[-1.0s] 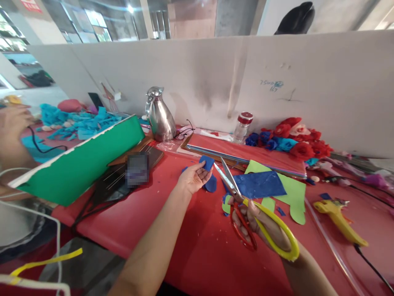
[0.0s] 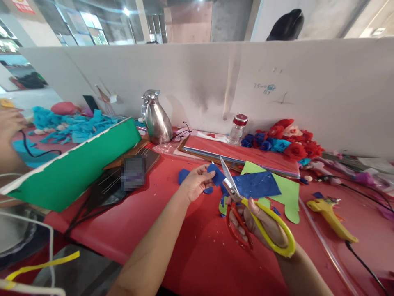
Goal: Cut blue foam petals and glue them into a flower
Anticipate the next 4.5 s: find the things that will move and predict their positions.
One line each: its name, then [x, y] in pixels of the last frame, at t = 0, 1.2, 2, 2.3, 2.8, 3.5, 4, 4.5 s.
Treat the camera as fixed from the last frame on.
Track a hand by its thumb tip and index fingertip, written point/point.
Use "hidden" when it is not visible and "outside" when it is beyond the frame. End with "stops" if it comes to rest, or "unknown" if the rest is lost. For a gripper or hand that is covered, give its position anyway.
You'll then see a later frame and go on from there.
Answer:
scissors with yellow and red handles: [248, 208] [273, 200] [294, 193] [280, 192] [286, 205] stops
stack of blue petal cutouts: [215, 173] [210, 183] [214, 181] stops
small folded blue square: hidden hidden [245, 203] [236, 181] [225, 175] [180, 154] [229, 182] [227, 183]
green petal template: [223, 206] [223, 206] [223, 206] [223, 206] [223, 206] [230, 198] [240, 186] [236, 188]
left hand: [218, 173]/[213, 171] [196, 180]/[208, 178] [242, 199]/[241, 193] [237, 180]/[236, 174] [225, 181]/[221, 175] [185, 160]/[179, 161] [238, 192]/[232, 187] [241, 199]/[238, 190]
right hand: [248, 199]/[230, 205] [270, 182]/[260, 188] [273, 182]/[273, 180] [270, 192]/[272, 185] [284, 205]/[283, 197] [233, 200]/[232, 207] [240, 191]/[241, 195] [237, 192]/[241, 198]

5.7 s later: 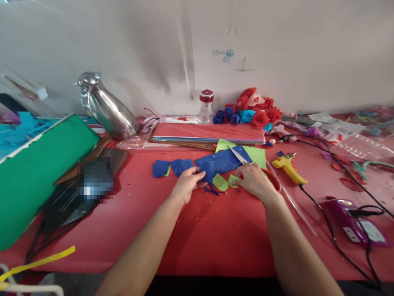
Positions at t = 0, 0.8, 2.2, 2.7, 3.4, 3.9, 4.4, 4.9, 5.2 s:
scissors with yellow and red handles: [252, 168] [252, 168] [252, 168] [252, 168] [252, 168] [267, 197] [278, 201] [251, 192] [255, 189]
small folded blue square: [206, 169] [204, 166] [178, 156] [174, 156] [174, 156] [180, 155] [176, 154] [191, 159] [190, 159]
green petal template: [234, 181] [214, 171] [185, 157] [180, 157] [181, 156] [189, 159] [184, 156] [200, 165] [198, 164]
long blue sheet: [225, 160] [225, 160] [217, 162] [221, 154] [203, 129] stops
light green sheet: [247, 154] [247, 154] [246, 156] [238, 161] [214, 125] stops
left hand: [209, 172]/[205, 172] [211, 173]/[206, 170] [185, 161]/[179, 162] [181, 159]/[175, 162] [182, 159]/[177, 161] [188, 160]/[183, 161] [184, 159]/[179, 159] [198, 165]/[193, 164] [197, 165]/[192, 163]
right hand: [234, 181]/[237, 179] [209, 177]/[213, 171] [225, 164]/[211, 156] [220, 150]/[216, 150] [223, 144]/[218, 143] [269, 205]/[269, 198] [277, 205]/[281, 199] [250, 190]/[249, 182] [220, 182]/[222, 178]

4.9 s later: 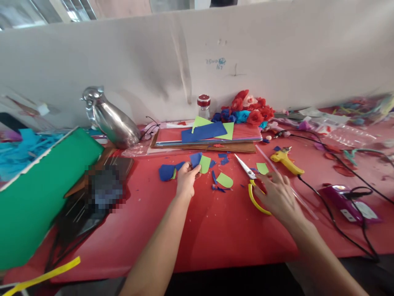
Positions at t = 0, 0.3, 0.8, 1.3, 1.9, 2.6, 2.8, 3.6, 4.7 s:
small folded blue square: [196, 160] [194, 160] [208, 166] [205, 163] [199, 160] [197, 160] [197, 161] [198, 160] [202, 168]
green petal template: [225, 180] [222, 180] [215, 171] [213, 168] [209, 163] hidden hidden [217, 158] hidden
green petal template: [262, 168] [262, 168] [262, 168] [245, 153] [219, 162] [221, 159] [216, 161] [224, 158] [214, 166]
left hand: [203, 165]/[198, 164] [202, 165]/[197, 164] [213, 171]/[210, 168] [212, 169]/[207, 167] [207, 165]/[202, 162] [206, 166]/[201, 162] [207, 167]/[202, 163] [209, 166]/[203, 163] [217, 173]/[211, 168]
right hand: [253, 184]/[251, 177] [224, 179]/[226, 176] [262, 166]/[264, 167] [241, 157]/[243, 152] [213, 162]/[213, 163] [218, 159]/[218, 159] [216, 160]/[216, 160] [219, 157]/[221, 162] [215, 165]/[214, 166]

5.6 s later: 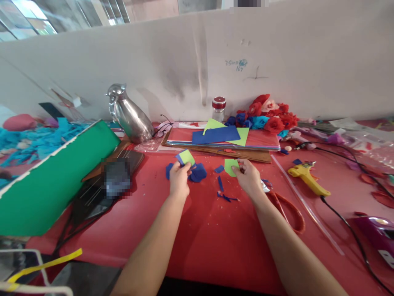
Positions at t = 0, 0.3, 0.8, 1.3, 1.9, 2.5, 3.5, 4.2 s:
small folded blue square: [180, 159] [178, 157] [213, 167] [214, 169] [218, 172] [210, 168] [206, 164] [247, 228]
green petal template: [231, 168] [230, 176] stops
green petal template: [187, 158] [185, 156] [218, 170] [220, 170] [224, 171] [216, 170] [215, 168] hidden
left hand: [193, 162]/[189, 161] [191, 161]/[186, 160] [219, 177]/[217, 170] [221, 180]/[218, 170] [232, 182]/[228, 178] [218, 171]/[215, 175] [214, 169]/[209, 173] [249, 236]/[244, 230]
right hand: [232, 167]/[233, 162] [238, 164]/[238, 157] [219, 169]/[220, 170] [220, 170]/[223, 171] [223, 169]/[226, 171] [227, 164]/[227, 165] [229, 168]/[229, 172] [234, 170]/[234, 165]

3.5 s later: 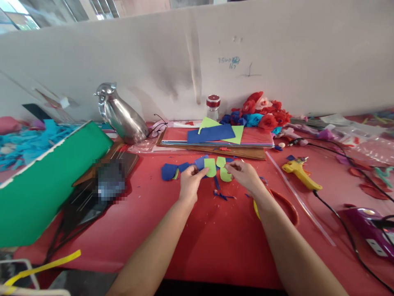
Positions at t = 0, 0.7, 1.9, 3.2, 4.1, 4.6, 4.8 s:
small folded blue square: [201, 164] [243, 226] hidden [218, 186] stops
green petal template: [225, 174] [225, 174] [226, 173] [199, 170] [205, 171] [208, 173] [209, 174]
green petal template: [221, 162] [221, 162] [221, 162] [223, 157] [221, 168] [216, 172] [215, 173]
left hand: [210, 168]/[204, 172] [245, 234]/[240, 228] unknown
right hand: [225, 167]/[225, 171] [229, 168]/[229, 164] [227, 177]/[226, 177] [221, 158]/[220, 158] [223, 165]/[223, 167] [217, 170]/[217, 169] [218, 169]/[218, 170]

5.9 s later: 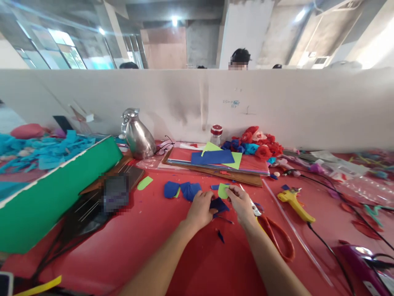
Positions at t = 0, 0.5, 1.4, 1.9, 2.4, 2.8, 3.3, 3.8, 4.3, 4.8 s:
small folded blue square: [219, 206] [210, 191] [210, 187] [215, 186] [215, 187] [215, 187] [216, 197] stops
green petal template: [223, 191] [220, 190] [216, 193] [217, 193] [217, 192] [214, 192] [217, 200] [215, 196] stops
left hand: [215, 210]/[216, 201] [213, 193]/[212, 191] [215, 193]/[212, 190] [217, 194]/[217, 193] [221, 197]/[221, 193] [221, 196]/[220, 193] [223, 201]/[221, 200] [217, 196]/[216, 193] [217, 195]/[213, 189] [217, 195]/[214, 190]
right hand: [225, 188]/[224, 189] [222, 187]/[221, 190] [219, 191]/[217, 192] [220, 190]/[220, 192] [219, 192]/[219, 193] [217, 192]/[218, 194] [222, 189]/[217, 189] [222, 189]/[217, 187] [222, 188]/[220, 191] [221, 191]/[220, 188]

